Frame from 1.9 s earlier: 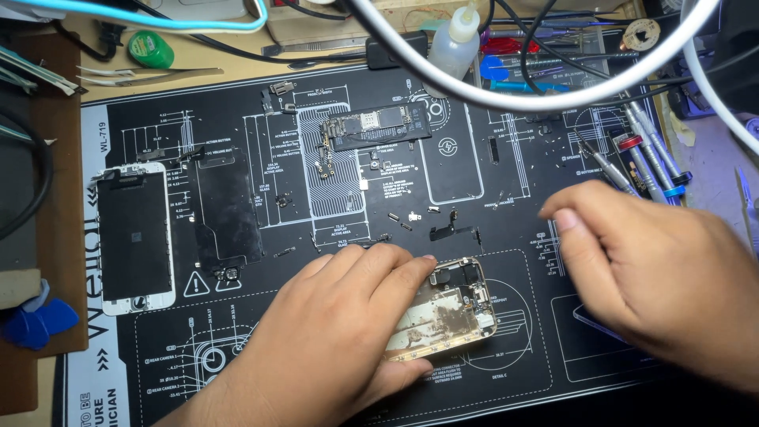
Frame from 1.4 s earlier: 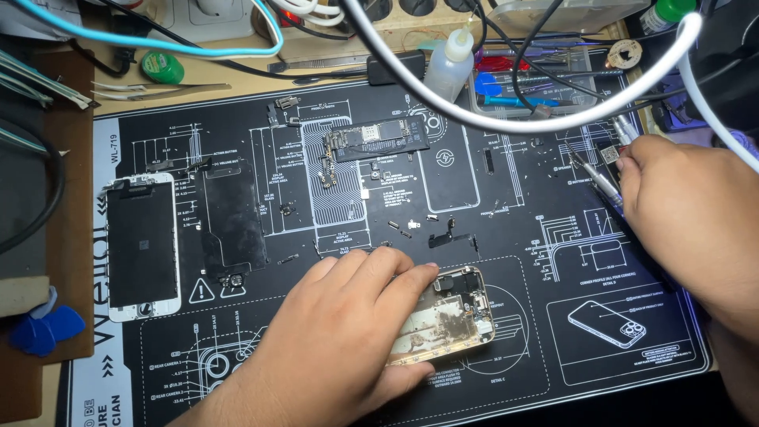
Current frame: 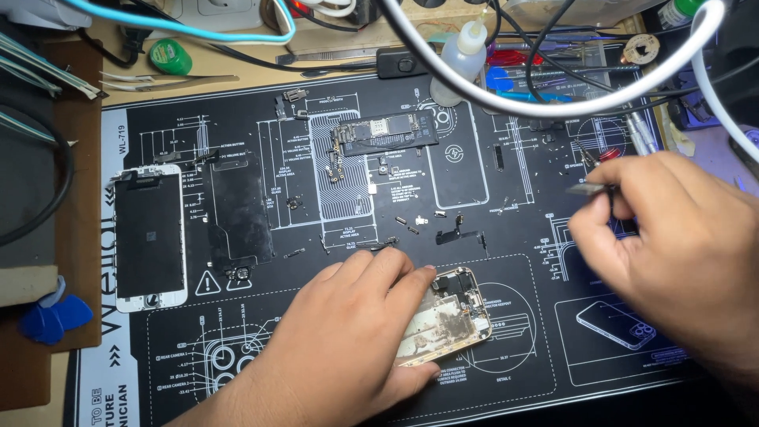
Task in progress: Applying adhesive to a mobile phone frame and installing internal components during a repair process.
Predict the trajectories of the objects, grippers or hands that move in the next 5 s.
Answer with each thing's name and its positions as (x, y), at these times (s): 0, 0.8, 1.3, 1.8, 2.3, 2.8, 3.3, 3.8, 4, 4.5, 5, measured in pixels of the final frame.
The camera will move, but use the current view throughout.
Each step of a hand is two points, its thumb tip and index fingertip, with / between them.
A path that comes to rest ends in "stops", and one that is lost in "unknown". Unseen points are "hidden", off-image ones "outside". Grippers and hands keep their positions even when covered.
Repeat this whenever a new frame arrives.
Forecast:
gold phone frame: (436, 320) (436, 323) (429, 316) (432, 319) (442, 325) (447, 331) (449, 328) (448, 323) (448, 324) (474, 342) (452, 350)
flat black pry blade: (591, 189) (537, 256) (497, 249) (497, 254) (525, 254) (524, 261) (522, 257) (527, 243) (529, 241) (588, 246) (548, 258)
left hand: (431, 377)/(428, 273) (437, 393)/(423, 277) (425, 364)/(425, 242) (432, 370)/(427, 245) (435, 376)/(439, 251) (437, 381)/(445, 260) (440, 378)/(446, 258) (440, 369)/(448, 257) (438, 367)/(448, 259) (448, 385)/(481, 269) (435, 397)/(455, 279)
right hand: (604, 189)/(595, 183) (503, 263)/(489, 258) (477, 267)/(473, 246) (476, 270)/(470, 255) (497, 270)/(490, 256) (493, 279)/(485, 264) (494, 277)/(486, 264) (503, 265)/(496, 251) (507, 262)/(498, 249) (559, 267)/(548, 251) (524, 283)/(511, 266)

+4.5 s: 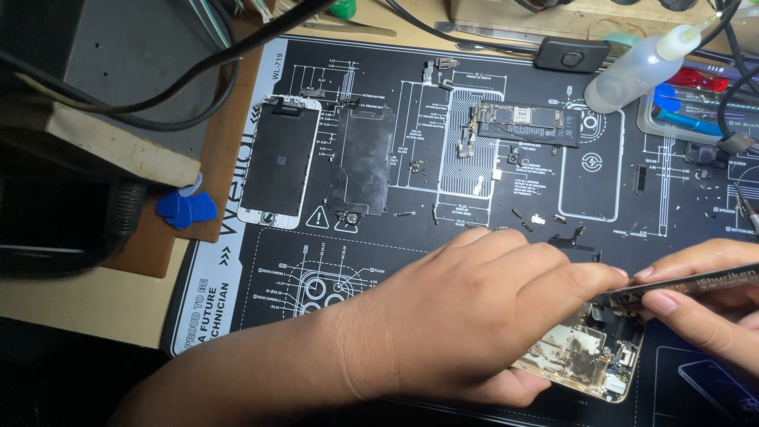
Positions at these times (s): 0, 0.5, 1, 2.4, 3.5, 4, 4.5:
gold phone frame: (575, 349) (557, 350) (578, 357) (597, 360) (540, 314) (543, 317) (534, 331)
flat black pry blade: (688, 286) (652, 287) (689, 296) (706, 318) (713, 315) (716, 288) (583, 342)
left hand: (530, 385)/(605, 277) (522, 392)/(579, 281) (541, 349)/(599, 295) (573, 329)/(614, 310) (520, 368)/(527, 256) (522, 298)/(526, 241) (528, 293)/(534, 235)
right hand: (648, 301)/(638, 282) (617, 306)/(606, 286) (637, 311)/(622, 291) (645, 331)/(627, 297) (685, 318)/(671, 288) (670, 286)/(669, 260) (632, 385)/(592, 345)

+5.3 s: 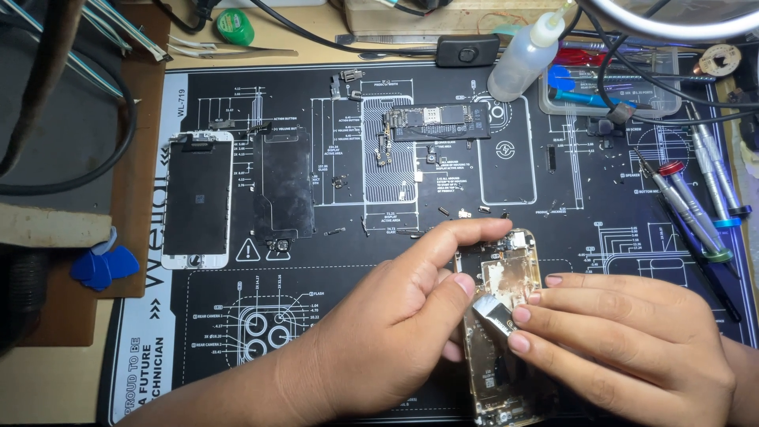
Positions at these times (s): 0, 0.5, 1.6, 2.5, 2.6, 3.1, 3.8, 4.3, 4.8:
left hand: (471, 279)/(512, 228) (459, 281)/(493, 225) (460, 287)/(502, 223) (463, 297)/(510, 225) (464, 298)/(510, 226) (462, 297)/(508, 226) (462, 301)/(507, 229) (467, 298)/(506, 224) (470, 299)/(505, 223)
right hand: (573, 377)/(517, 341) (569, 371)/(517, 336) (556, 364)/(516, 339) (576, 370)/(524, 333) (573, 364)/(524, 333) (571, 358)/(521, 327) (572, 374)/(517, 330) (573, 378)/(520, 342) (567, 377)/(515, 341)

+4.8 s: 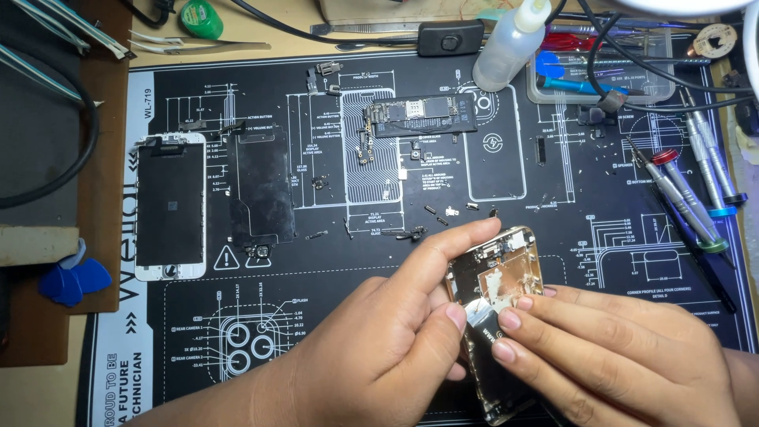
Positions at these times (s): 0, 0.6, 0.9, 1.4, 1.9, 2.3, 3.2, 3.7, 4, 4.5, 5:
gold phone frame: (498, 320) (498, 320) (498, 319) (498, 323) (497, 315) (502, 313) (493, 349) (487, 340) stops
flat black pry blade: (489, 325) (486, 324) (485, 323) (487, 330) (494, 335) (497, 334) (479, 376) (466, 362) (456, 360) stops
translucent squeeze bottle: (509, 46) (509, 46) (509, 46) (509, 46) (509, 46) (509, 46) (509, 46) (509, 46) (509, 46) (508, 42) (565, 125)
left hand: (456, 308)/(492, 224) (456, 305)/(490, 226) (459, 303)/(492, 226) (468, 310)/(497, 236) (482, 342)/(492, 221) (487, 338)/(487, 206) (474, 354)/(490, 246) (463, 345)/(486, 269) (454, 332)/(494, 262) (452, 326)/(493, 256) (454, 322)/(488, 256)
right hand: (559, 385)/(505, 348) (561, 395)/(502, 342) (548, 366)/(501, 341) (536, 379)/(498, 354) (529, 364)/(509, 355) (534, 384)/(508, 354) (738, 366)/(721, 352) (537, 266)/(554, 218) (536, 184)/(557, 88) (488, 81)/(555, 23) (523, 157)/(581, 93)

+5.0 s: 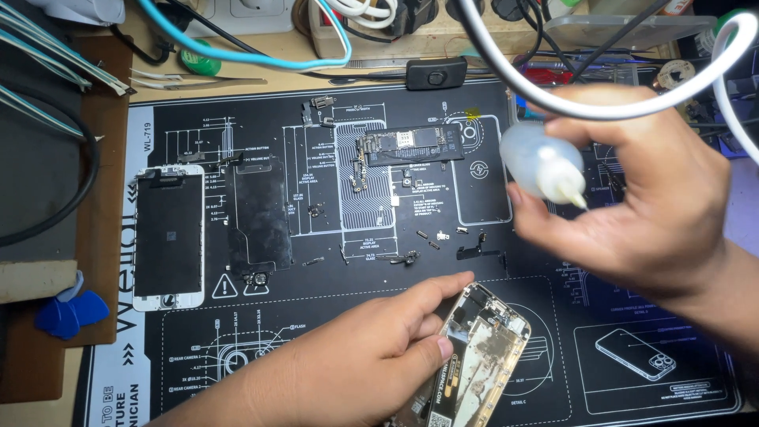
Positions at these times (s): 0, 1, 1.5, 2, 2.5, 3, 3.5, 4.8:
gold phone frame: (477, 358) (462, 317) (464, 318) (465, 320) stops
flat black pry blade: (447, 377) (451, 338) (454, 338) (454, 337) (453, 336) (453, 339) stops
translucent squeeze bottle: (542, 161) (549, 265) (543, 259) (540, 260) (543, 260) (545, 266) stops
left hand: (448, 344)/(478, 277) (435, 305)/(431, 225) (439, 305)/(433, 224) (442, 309)/(435, 228) (439, 308)/(437, 228) (438, 307)/(440, 228) stops
right hand: (507, 187)/(556, 131) (536, 286)/(550, 242) (536, 273)/(534, 239) (538, 281)/(527, 244) (539, 285)/(527, 246) (546, 295)/(533, 252) (549, 294)/(534, 250) (551, 300)/(533, 251)

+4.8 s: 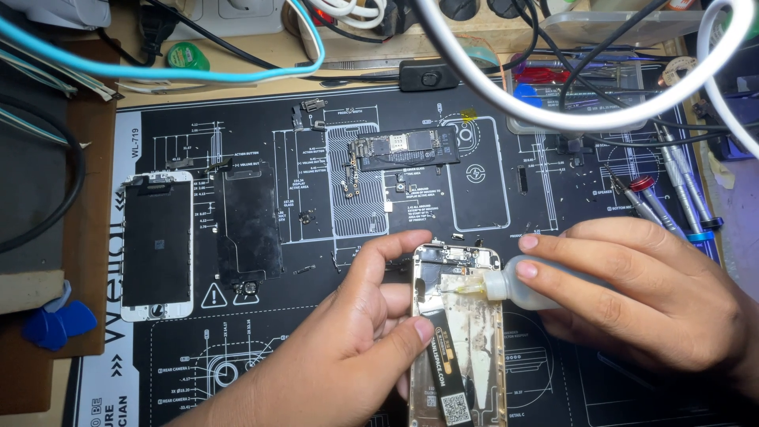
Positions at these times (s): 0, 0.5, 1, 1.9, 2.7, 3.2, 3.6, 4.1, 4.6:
gold phone frame: (458, 338) (457, 347) (457, 355) (458, 372) (449, 348) (450, 342) (455, 340) (449, 342) (448, 341)
flat black pry blade: (442, 357) (443, 368) (443, 377) (443, 390) (430, 370) (442, 360) (444, 339) (447, 323) (448, 321)
translucent squeeze bottle: (538, 282) (557, 275) (588, 276) (488, 83) stops
left hand: (427, 321)/(434, 240) (429, 328)/(433, 255) (432, 338)/(434, 265) (433, 353)/(441, 272) (418, 329)/(436, 235) (424, 321)/(420, 244) (437, 329)/(428, 249) (433, 326)/(430, 234) (432, 326)/(430, 238)
right hand: (547, 312)/(528, 261) (550, 294)/(556, 245) (565, 297)/(631, 229) (474, 107)/(499, 79) (487, 328)/(458, 316) (496, 420)/(465, 363) (442, 406)/(439, 343) (475, 370)/(459, 328) (471, 377)/(465, 336)

